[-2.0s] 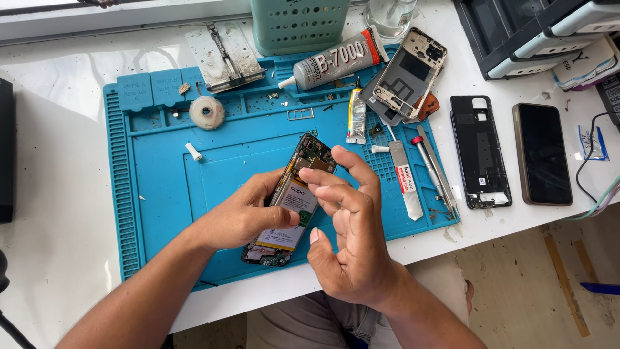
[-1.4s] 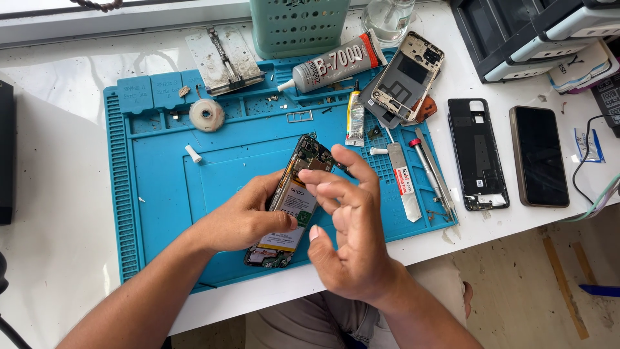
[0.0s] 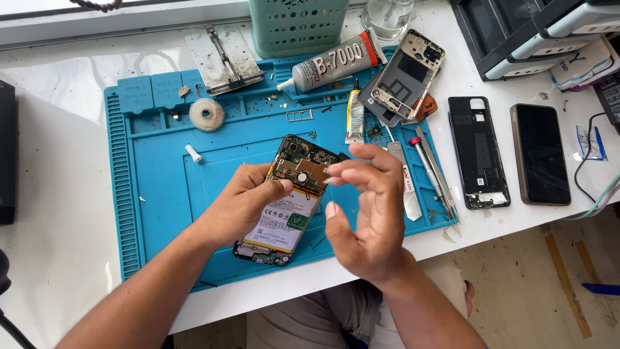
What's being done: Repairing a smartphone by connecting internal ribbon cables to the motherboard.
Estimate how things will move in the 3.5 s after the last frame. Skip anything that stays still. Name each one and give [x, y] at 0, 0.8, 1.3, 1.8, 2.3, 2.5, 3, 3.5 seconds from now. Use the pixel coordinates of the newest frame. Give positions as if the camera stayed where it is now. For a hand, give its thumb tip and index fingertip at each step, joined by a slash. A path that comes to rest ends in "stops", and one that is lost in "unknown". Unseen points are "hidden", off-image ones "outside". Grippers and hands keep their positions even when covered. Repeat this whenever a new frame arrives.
left hand: [292, 181]/[305, 193] [285, 184]/[297, 195] [286, 183]/[300, 191] [286, 183]/[297, 193] [285, 180]/[295, 192] [284, 178]/[295, 189] [292, 185]/[304, 194] [290, 194]/[307, 193]
right hand: [336, 204]/[345, 176] [314, 208]/[301, 199] [320, 208]/[305, 185] [316, 206]/[303, 192] [317, 206]/[301, 191] [324, 198]/[311, 178] [316, 190]/[310, 177] [295, 171]/[294, 171]

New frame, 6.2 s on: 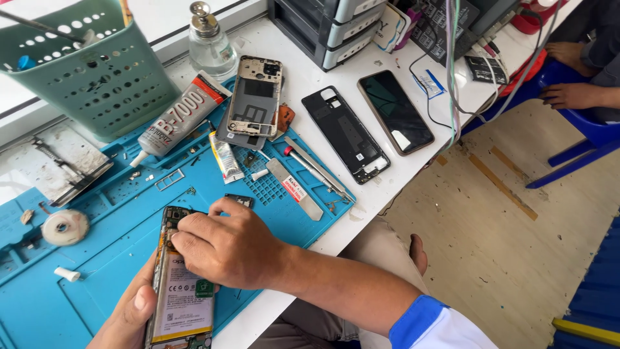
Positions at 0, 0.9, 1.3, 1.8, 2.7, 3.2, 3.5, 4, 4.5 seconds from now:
opened smartphone with exposed battery and motherboard: [184, 279] [184, 290] [180, 288] [180, 284] [173, 284] [166, 282] stops
left hand: [150, 289]/[207, 250] [157, 292]/[203, 237] [159, 293]/[205, 238] [167, 284]/[186, 225] [162, 284]/[190, 222] [155, 274]/[184, 217] [157, 277]/[182, 219] [163, 284]/[181, 217] [172, 283]/[181, 217]
right hand: [180, 236]/[180, 238] [182, 241]/[183, 241] [185, 240]/[187, 241] [186, 233]/[187, 237] [187, 226]/[181, 228] [186, 237]/[177, 233] [180, 240]/[180, 233] stops

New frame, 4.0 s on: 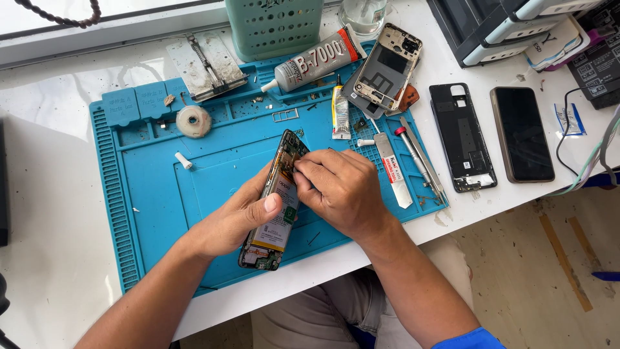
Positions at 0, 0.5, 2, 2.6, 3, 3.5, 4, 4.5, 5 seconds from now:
left hand: [288, 200]/[300, 150] [293, 203]/[299, 150] [284, 231]/[301, 187] [282, 235]/[302, 179] [284, 229]/[301, 170] [287, 223]/[304, 167] [285, 225]/[302, 161] [285, 226]/[304, 165] [284, 227]/[304, 167]

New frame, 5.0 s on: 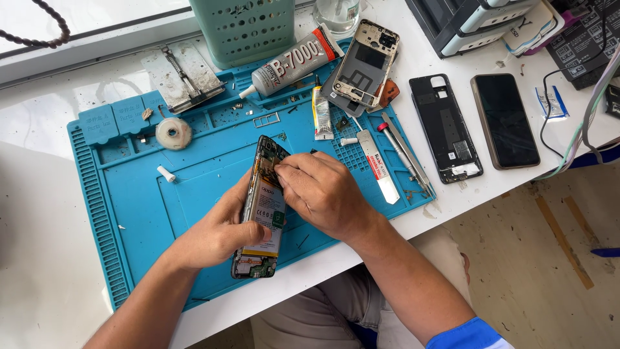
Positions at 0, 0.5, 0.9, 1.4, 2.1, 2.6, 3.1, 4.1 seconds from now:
left hand: [268, 233]/[286, 172] [267, 234]/[285, 171] [269, 234]/[284, 166] [265, 243]/[286, 188] [265, 244]/[287, 187] [262, 242]/[286, 182] [263, 244]/[286, 189] [262, 245]/[286, 182]

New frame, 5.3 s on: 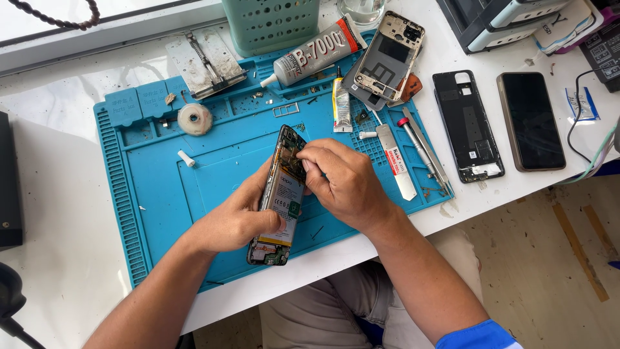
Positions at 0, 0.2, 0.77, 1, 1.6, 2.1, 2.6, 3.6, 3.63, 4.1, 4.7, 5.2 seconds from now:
opened smartphone with exposed battery and motherboard: [279, 195] [279, 197] [279, 198] [279, 197] [279, 198] [279, 198] [278, 197] [273, 191] [271, 192] [266, 189] [272, 183] [284, 193]
small round silver vibration motor: hidden hidden hidden hidden hidden hidden hidden [336, 128] [334, 129] [330, 123] [326, 115] [326, 115]
left hand: [280, 232]/[305, 174] [278, 233]/[307, 175] [280, 232]/[312, 176] [281, 231]/[313, 176] [277, 231]/[312, 178] [275, 230]/[306, 173] [276, 231]/[307, 170] [267, 226]/[294, 167] [266, 225]/[292, 165] [260, 218]/[286, 160] [266, 219]/[296, 160] [269, 235]/[309, 180]
right hand: [308, 157]/[297, 159] [308, 156]/[299, 158] [311, 155]/[304, 157] [311, 155]/[304, 158] [314, 155]/[305, 157] [315, 155]/[306, 157] [315, 155]/[305, 156] [344, 123]/[337, 123] [341, 125]/[335, 125] [332, 106]/[328, 103] [336, 148]/[330, 137] [334, 184]/[336, 153]

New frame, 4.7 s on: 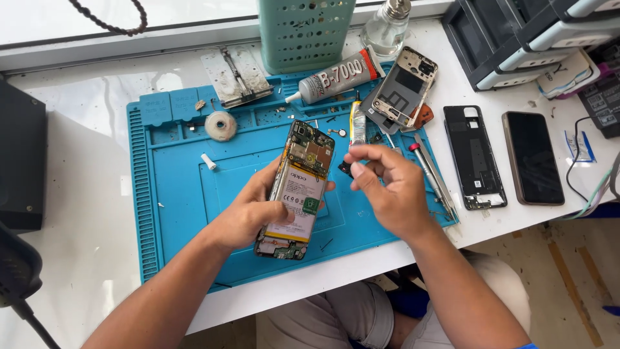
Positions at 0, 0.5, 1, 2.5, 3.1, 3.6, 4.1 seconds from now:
opened smartphone with exposed battery and motherboard: [295, 190] [307, 200] [311, 209] [308, 211] [310, 210] [310, 210] [306, 205]
left hand: [287, 223]/[318, 171] [290, 238]/[331, 190] [307, 221]/[325, 201] [324, 207]/[324, 196] [310, 201]/[321, 202] [310, 203]/[324, 198] [299, 205]/[302, 188]
right hand: [356, 164]/[350, 153] [354, 196]/[358, 167] [358, 198]/[366, 163] [344, 204]/[351, 171] [344, 204]/[351, 172] [344, 206]/[352, 171] [338, 214]/[354, 158]

